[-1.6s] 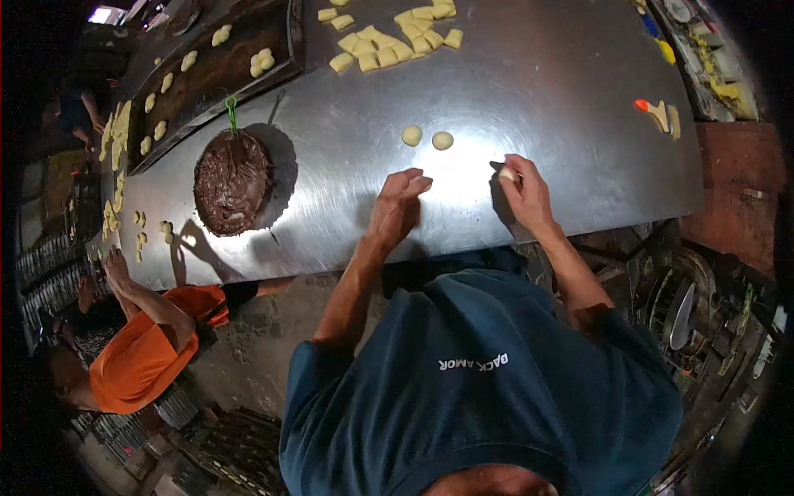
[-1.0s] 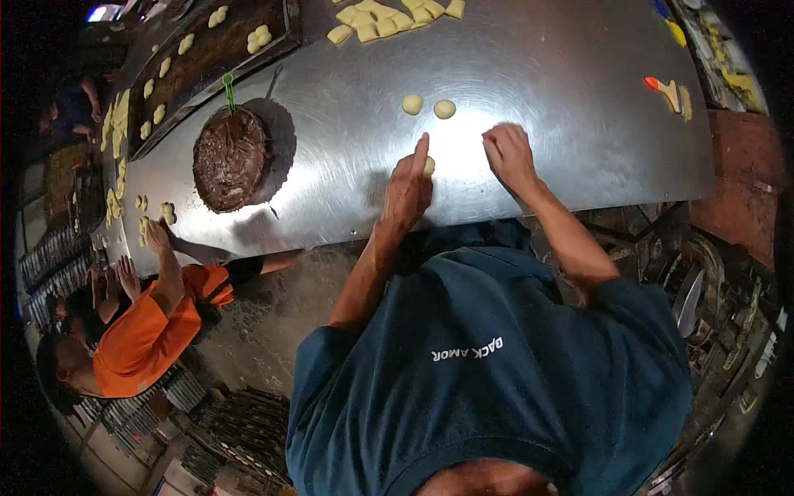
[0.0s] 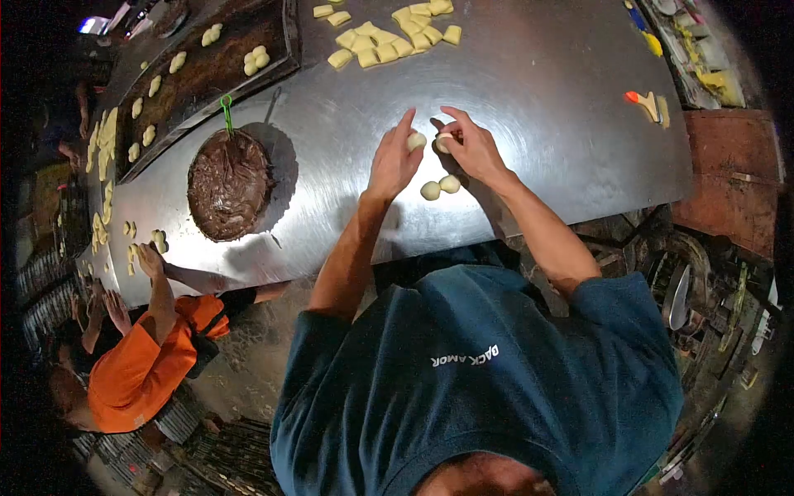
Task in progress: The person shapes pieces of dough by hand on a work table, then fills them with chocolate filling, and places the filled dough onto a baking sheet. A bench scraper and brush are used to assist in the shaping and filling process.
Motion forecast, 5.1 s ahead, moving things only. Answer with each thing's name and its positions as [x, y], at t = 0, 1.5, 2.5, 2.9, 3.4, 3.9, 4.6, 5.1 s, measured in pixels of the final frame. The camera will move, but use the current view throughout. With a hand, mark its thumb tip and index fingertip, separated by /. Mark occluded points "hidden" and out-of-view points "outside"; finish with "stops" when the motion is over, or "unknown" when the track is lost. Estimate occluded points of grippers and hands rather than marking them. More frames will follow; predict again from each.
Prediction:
round dough ball: [416, 141] [425, 172] hidden hidden hidden hidden hidden hidden
round dough ball: [444, 143] [442, 167] hidden hidden hidden hidden hidden hidden
cluster of four dough balls: hidden [436, 178] [451, 185] [456, 188] [266, 19] [249, 16] [256, 14] [256, 14]
pile of cut dough pieces: [391, 40] [391, 40] [391, 40] [391, 40] [391, 40] [391, 40] [390, 45] [348, 192]
left hand: [422, 149]/[415, 115] [430, 199]/[420, 160] [356, 267]/[346, 251] [333, 250]/[328, 234] [213, 269]/[208, 255] [230, 245]/[225, 230] [377, 28]/[365, 23] [326, 192]/[312, 182]
right hand: [446, 137]/[446, 110] [457, 190]/[442, 153] [435, 210]/[429, 200] [455, 209]/[439, 197] [240, 27]/[242, 17] [226, 30]/[232, 11] [398, 28]/[414, 17] [366, 184]/[350, 157]

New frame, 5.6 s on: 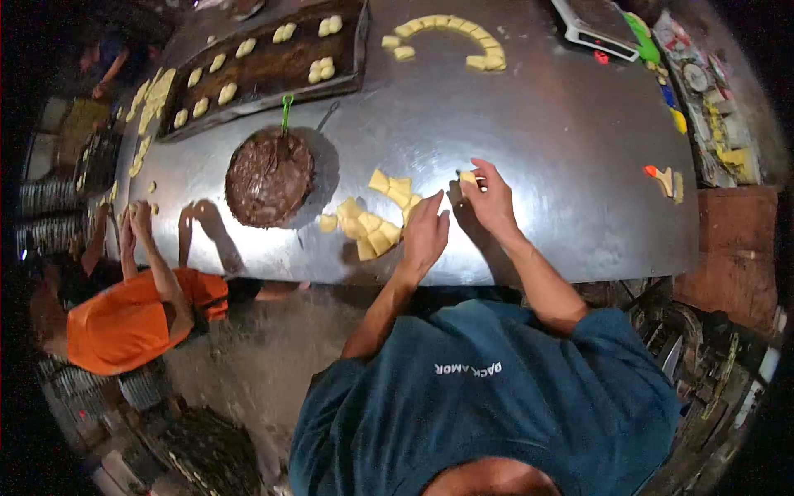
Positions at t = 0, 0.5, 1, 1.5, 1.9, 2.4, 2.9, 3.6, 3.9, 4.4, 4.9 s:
small dough piece: [468, 177] [450, 208] [365, 225] [268, 198] [274, 210] [303, 246] [360, 255] [299, 240] [314, 231] [390, 238] [472, 228]
left hand: [446, 212]/[441, 192] [442, 210]/[446, 196] [355, 235]/[363, 215] [313, 269]/[304, 252] [283, 273]/[282, 261] [293, 254]/[294, 246] [349, 256]/[346, 247] [297, 241]/[306, 227] [315, 235]/[320, 216] [387, 239]/[396, 218] [371, 252]/[361, 242]
right hand: [466, 181]/[473, 161] [454, 208]/[451, 190] [365, 224]/[359, 200] [276, 201]/[255, 190] [280, 205]/[263, 205] [305, 232]/[297, 231] [373, 259]/[362, 235] [299, 238]/[298, 231] [324, 235]/[321, 226] [400, 245]/[399, 235] [484, 246]/[482, 240]

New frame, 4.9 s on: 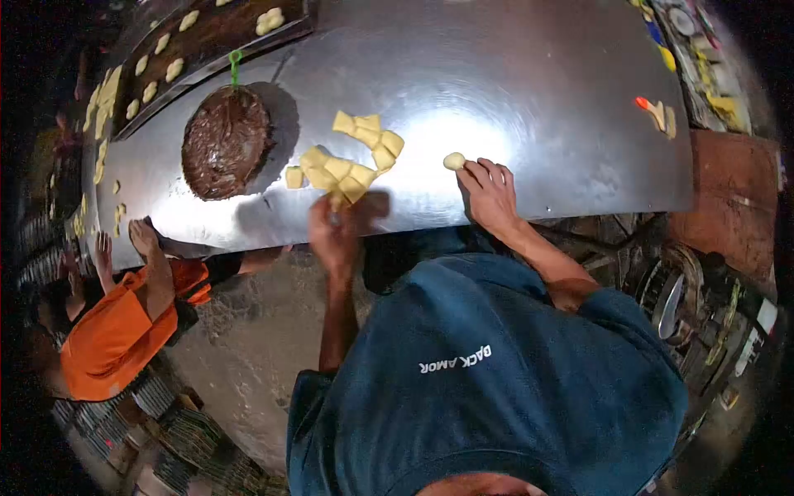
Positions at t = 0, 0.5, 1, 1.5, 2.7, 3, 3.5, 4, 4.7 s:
small dough piece: [454, 161] [451, 148] [448, 136] [445, 123] [443, 113] stops
small dough piece: [340, 198] [337, 202] [298, 220] [308, 224] [313, 175] [224, 170] [230, 183] [291, 197] [313, 198]
left hand: [342, 202]/[330, 193] [337, 208]/[327, 208] [287, 224]/[282, 216] [301, 220]/[296, 217] [317, 192]/[307, 171] [283, 220]/[269, 201] [256, 247]/[251, 236] [278, 214]/[277, 205] [302, 214]/[303, 203]
right hand: [469, 181]/[467, 174] [435, 122]/[433, 119] [451, 165]/[451, 162] [439, 125]/[448, 109] [320, 162]/[316, 148] [236, 172]/[208, 163] [240, 185]/[225, 183] [300, 183]/[289, 178] [321, 172]/[314, 176]

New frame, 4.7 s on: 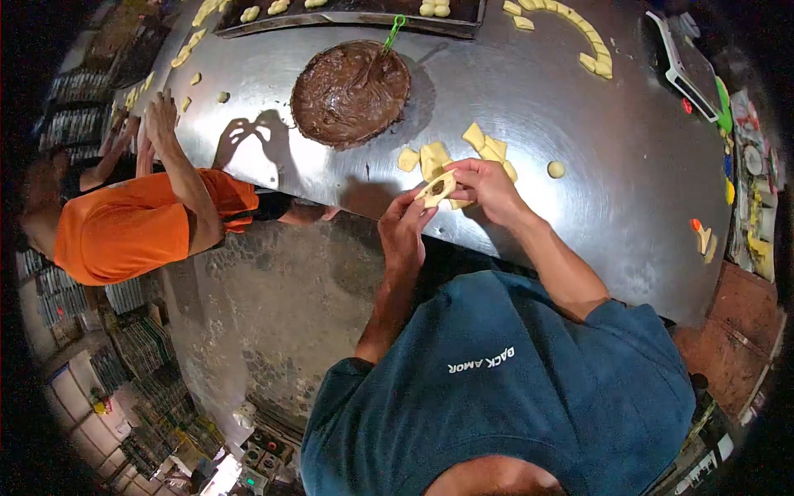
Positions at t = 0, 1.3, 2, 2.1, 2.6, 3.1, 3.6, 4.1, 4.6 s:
small dough piece: [435, 190] [503, 211] hidden hidden hidden hidden [578, 194] [556, 170] [556, 170]
small dough piece: [408, 159] [408, 159] [408, 161] [397, 174] [408, 189] [403, 193] [405, 185] [492, 188] [486, 181]
left hand: [420, 198]/[421, 189] [506, 212]/[513, 201] [406, 168]/[403, 155] [396, 173]/[391, 163] [399, 196]/[393, 186] [397, 191]/[398, 182] [402, 181]/[403, 175] [491, 188]/[492, 179] [467, 182]/[480, 170]
right hand: [455, 170]/[444, 171] [520, 220]/[525, 217] [550, 223]/[546, 218] [570, 226]/[569, 224] [564, 195]/[563, 193] [582, 229]/[581, 231] [582, 191]/[592, 179] [520, 177]/[518, 164] [500, 177]/[494, 155]

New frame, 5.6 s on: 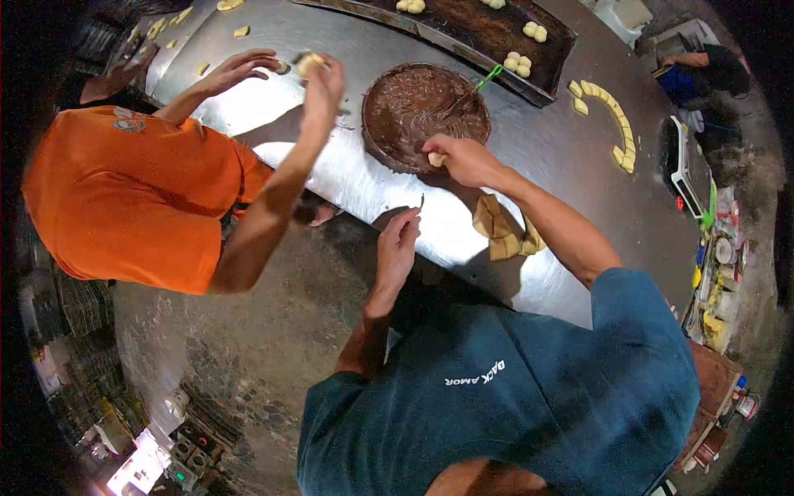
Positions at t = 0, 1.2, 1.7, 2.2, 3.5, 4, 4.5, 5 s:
small dough piece: [437, 157] [502, 254] [480, 225] [539, 257] [572, 284] [579, 271] [585, 259] [591, 247]
small dough piece: hidden hidden hidden hidden [492, 248] [446, 249] [479, 246] [499, 250]
left hand: [417, 223]/[419, 212] [498, 250]/[498, 240] [471, 219]/[478, 210] [540, 259]/[542, 244] [486, 244]/[481, 239] [449, 245]/[435, 235] [475, 244]/[474, 229] [502, 244]/[495, 230]
right hand: [445, 159]/[428, 143] [512, 252]/[511, 244] [496, 230]/[497, 220] [552, 259]/[552, 255] [578, 288]/[580, 281] [571, 296]/[572, 296] [591, 261]/[593, 260] [594, 251]/[603, 238]

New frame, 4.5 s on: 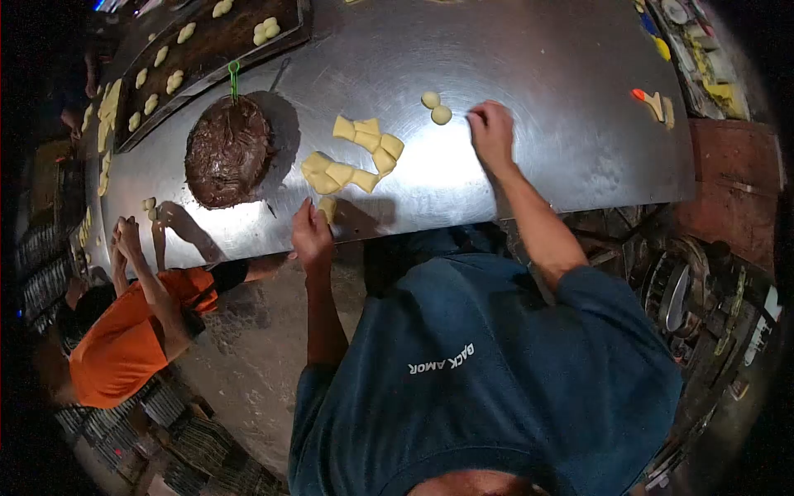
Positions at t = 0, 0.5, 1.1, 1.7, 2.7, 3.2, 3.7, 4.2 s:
small dough piece: [457, 124] [457, 105] stops
small dough piece: [326, 208] [339, 200] [373, 188] [304, 191] [238, 194] [291, 205] [319, 225] [272, 212]
left hand: [318, 212]/[309, 200] [330, 196]/[326, 185] [350, 188]/[356, 175] [285, 195]/[292, 178] [260, 238]/[260, 226] [278, 223]/[280, 214] [311, 220]/[317, 211] [269, 212]/[276, 195]
right hand: [471, 119]/[475, 115] [461, 107]/[461, 85] [373, 178]/[370, 169] [305, 193]/[297, 177] [234, 190]/[228, 192] [299, 192]/[288, 183] [311, 217]/[309, 204] [268, 213]/[266, 204]

